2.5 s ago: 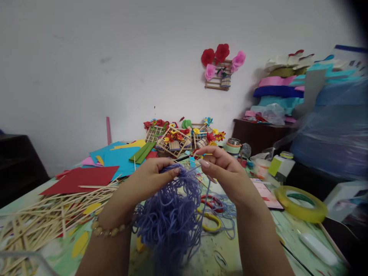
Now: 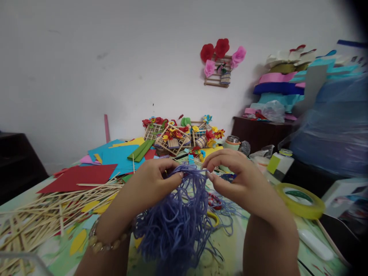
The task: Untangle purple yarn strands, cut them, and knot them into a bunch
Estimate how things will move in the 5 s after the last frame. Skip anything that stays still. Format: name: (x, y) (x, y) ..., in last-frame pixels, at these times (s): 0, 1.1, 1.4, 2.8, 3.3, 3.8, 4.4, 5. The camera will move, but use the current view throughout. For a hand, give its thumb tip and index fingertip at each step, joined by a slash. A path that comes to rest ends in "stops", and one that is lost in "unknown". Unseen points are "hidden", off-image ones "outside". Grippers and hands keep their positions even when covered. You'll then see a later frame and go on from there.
tangled bundle of purple yarn: (174, 221) (173, 224) (173, 225) (169, 225) (167, 224) (172, 222) (166, 223) (162, 228)
left hand: (183, 173)/(182, 179) (185, 170)/(181, 183) (183, 170)/(180, 183) (182, 170)/(179, 183) (178, 169)/(177, 181) (182, 169)/(177, 183) (177, 167)/(173, 180) (180, 166)/(178, 177)
right hand: (208, 174)/(208, 177) (194, 180)/(188, 174) (193, 181)/(187, 179) (196, 179)/(195, 184) unknown

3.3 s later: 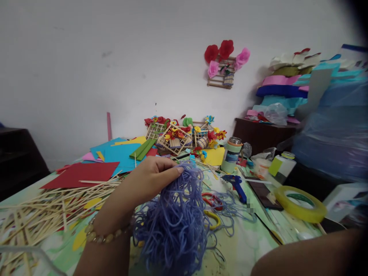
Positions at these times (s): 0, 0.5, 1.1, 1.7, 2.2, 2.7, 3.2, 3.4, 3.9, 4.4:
tangled bundle of purple yarn: (173, 222) (177, 221) (172, 221) (169, 226) (167, 217) (165, 222) (171, 222) (172, 222) (168, 221) (160, 209)
left hand: (183, 168)/(181, 180) (187, 169)/(181, 182) (183, 167)/(178, 179) (185, 165)/(183, 176) (184, 167)/(184, 170) (188, 170)/(189, 176) (191, 173)/(192, 176) (191, 174)/(189, 180) (188, 171)/(186, 178) (177, 162)/(175, 165)

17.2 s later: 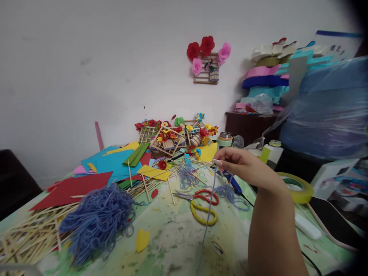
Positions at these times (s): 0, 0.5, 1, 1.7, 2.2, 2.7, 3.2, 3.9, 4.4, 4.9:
long purple yarn strand: (209, 209) (194, 226) (174, 178) (186, 204) (180, 156) (167, 204) (154, 204) (153, 209) (170, 209) (147, 208)
right hand: (215, 161)/(213, 164) (204, 160)/(203, 153) (216, 150)/(214, 149) (192, 163)/(189, 159) (230, 143)/(229, 142) (210, 154)/(206, 151) (220, 147)/(219, 145) (235, 140)/(235, 139) (185, 159)/(184, 158) (230, 139)/(232, 139)

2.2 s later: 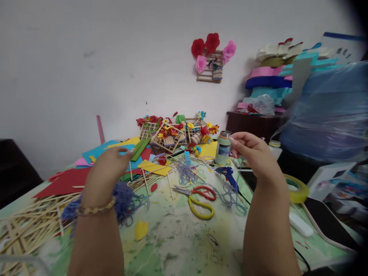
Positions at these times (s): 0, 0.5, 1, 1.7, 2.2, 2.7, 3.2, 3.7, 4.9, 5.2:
long purple yarn strand: (181, 152) (167, 195) (154, 196) (153, 201) (170, 200) (148, 199) (159, 201) (147, 199) (157, 204) (155, 204)
left hand: (135, 152)/(130, 155) (174, 151)/(169, 164) (159, 153)/(156, 157) (125, 150)/(125, 159) (192, 162)/(183, 172) (124, 148)/(120, 153) (160, 153)/(157, 158) (142, 148)/(134, 147) (176, 167)/(175, 171) (172, 165)/(171, 170)
right hand: (230, 141)/(229, 140) (210, 150)/(207, 147) (221, 144)/(220, 142) (236, 138)/(236, 137) (186, 154)/(185, 153) (231, 136)/(233, 137) (193, 154)/(193, 150) (215, 143)/(215, 142) (172, 172)/(172, 175) (192, 149)/(192, 152)

